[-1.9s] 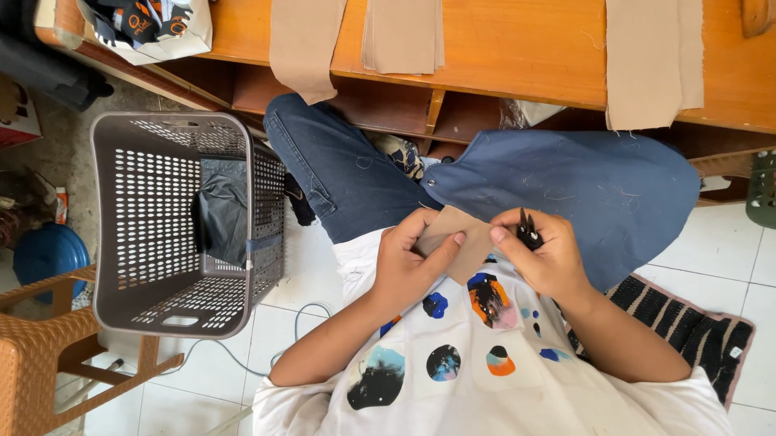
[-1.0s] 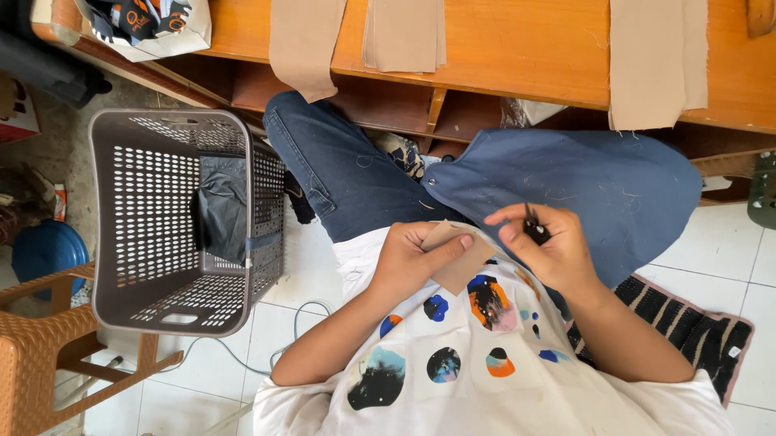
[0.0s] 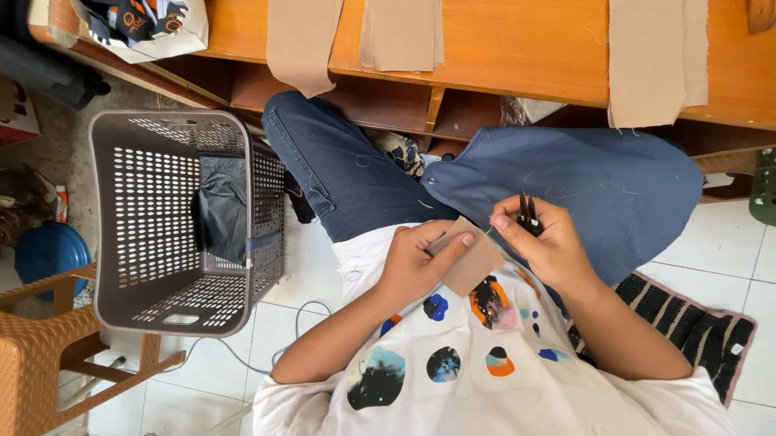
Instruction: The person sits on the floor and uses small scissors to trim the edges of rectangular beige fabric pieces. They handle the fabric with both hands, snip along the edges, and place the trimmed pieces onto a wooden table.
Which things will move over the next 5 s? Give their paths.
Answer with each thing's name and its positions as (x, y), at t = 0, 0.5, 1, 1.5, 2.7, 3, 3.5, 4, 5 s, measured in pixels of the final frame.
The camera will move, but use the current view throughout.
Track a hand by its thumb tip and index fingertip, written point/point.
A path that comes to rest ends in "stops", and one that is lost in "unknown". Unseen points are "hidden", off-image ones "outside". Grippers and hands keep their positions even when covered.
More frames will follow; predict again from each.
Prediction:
beige fabric piece: (470, 257) (464, 248) (461, 245) (457, 245) (462, 240) (462, 241) (470, 249) (471, 251) (464, 242)
small black thread snips: (529, 216) (519, 228) (531, 213) (545, 205) (565, 196) (545, 204) (514, 223) (525, 200) (562, 183)
left hand: (469, 240)/(472, 237) (477, 251)/(469, 234) (474, 245)/(465, 229) (472, 238)/(460, 222) (473, 236)/(461, 215) (470, 235)/(459, 218) (481, 259)/(466, 211) (482, 262)/(472, 220) (478, 245)/(462, 217)
right hand: (496, 216)/(493, 214) (486, 238)/(484, 234) (503, 217)/(500, 213) (512, 209)/(508, 195) (534, 194)/(532, 204) (522, 203)/(518, 215) (481, 230)/(476, 223) (491, 205)/(492, 205) (540, 181)/(530, 197)

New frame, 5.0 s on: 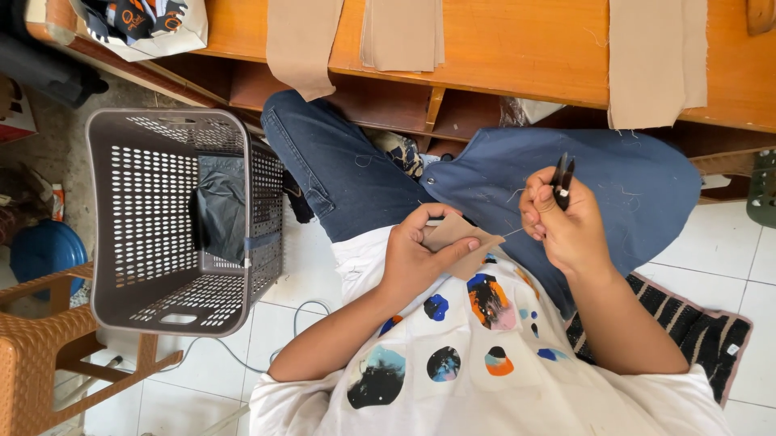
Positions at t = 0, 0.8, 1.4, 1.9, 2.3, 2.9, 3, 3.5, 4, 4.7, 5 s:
beige fabric piece: (464, 242) (460, 245) (454, 245) (437, 232) (437, 230) (437, 230) (437, 229) (436, 230) (435, 240) stops
small black thread snips: (563, 183) (516, 219) (509, 240) (492, 265) stops
left hand: (479, 245)/(463, 217) (460, 228)/(466, 231) (472, 266)/(471, 248) (455, 247)/(454, 221) (459, 241)/(452, 211) (459, 241)/(452, 211) (459, 242)/(452, 212) (459, 244)/(451, 214) (450, 232)/(447, 230) (457, 240)/(454, 231) (451, 238)/(449, 229)
right hand: (540, 181)/(530, 197) (484, 227)/(486, 229) (485, 250)/(486, 253) (492, 244)/(481, 277) (488, 238)/(483, 275) stops

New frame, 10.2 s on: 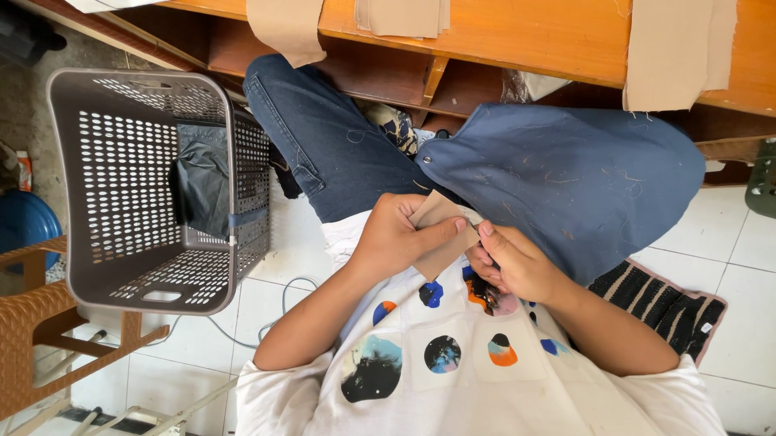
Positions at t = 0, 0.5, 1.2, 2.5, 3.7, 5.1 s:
beige fabric piece: (444, 233) (441, 233) (448, 235) (454, 238) stops
left hand: (456, 227)/(455, 225) (455, 221)/(453, 224) (456, 230)/(457, 233) (463, 237)/(463, 238) (466, 238)/(466, 237) (471, 245)/(470, 243)

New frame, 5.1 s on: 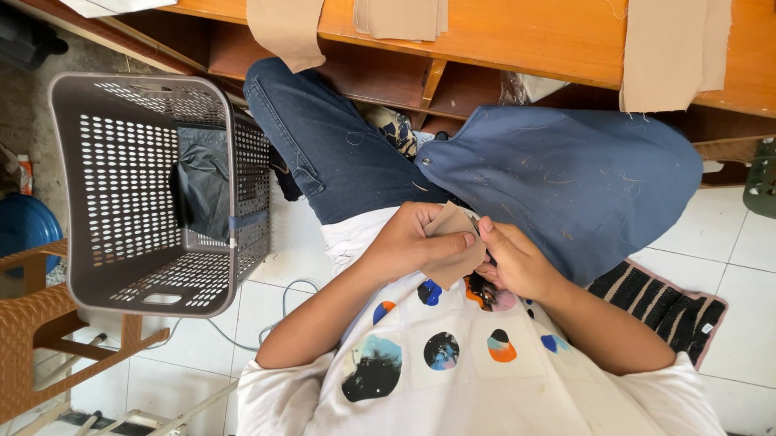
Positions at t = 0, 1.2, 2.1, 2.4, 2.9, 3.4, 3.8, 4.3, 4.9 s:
beige fabric piece: (455, 242) (451, 239) (444, 237) (435, 234) stops
small black thread snips: (490, 254) (524, 214) (521, 212) (500, 249) (487, 253) (485, 251) (482, 250) (483, 251) (480, 245)
left hand: (470, 244)/(468, 242) (463, 230)/(460, 233) (466, 252)/(460, 232) (461, 243)/(453, 219) (453, 238)/(446, 212) (453, 236)/(446, 210) (453, 236)/(446, 211) (456, 243)/(447, 217) (461, 239)/(449, 217)
right hand: (486, 218)/(484, 263) (485, 222)/(488, 209) (489, 225)/(488, 226) (496, 226)/(480, 259) stops

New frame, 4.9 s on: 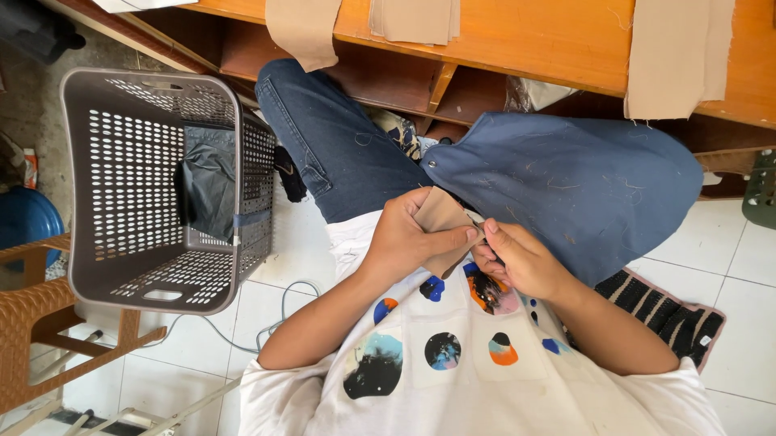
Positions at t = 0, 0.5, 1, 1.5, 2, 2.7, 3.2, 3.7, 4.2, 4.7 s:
beige fabric piece: (445, 226) (447, 226) (447, 227) (458, 185) (527, 35) outside (544, 21) (553, 33) (556, 49) (558, 54)
small black thread snips: (489, 243) (487, 240) (485, 237) (508, 196) (651, 47) (612, 47) (590, 11) (574, 185) (581, 136) (589, 119)
left hand: (471, 236)/(459, 215) (471, 236)/(459, 219) (472, 235)/(461, 219) (433, 140)/(475, 128) outside (525, 72)/(529, 7) (507, 120)/(504, 80) (512, 110)/(494, 78) (509, 111)/(518, 113) (512, 107)/(525, 95)
right hand: (489, 216)/(489, 261) (489, 216)/(490, 261) (489, 215)/(490, 260) (476, 230)/(504, 205) (579, 72)/(628, 74) (576, 38)/(606, 55) (595, 0)/outside (548, 167)/(559, 196) (566, 123)/(548, 138) (538, 107)/(560, 137)

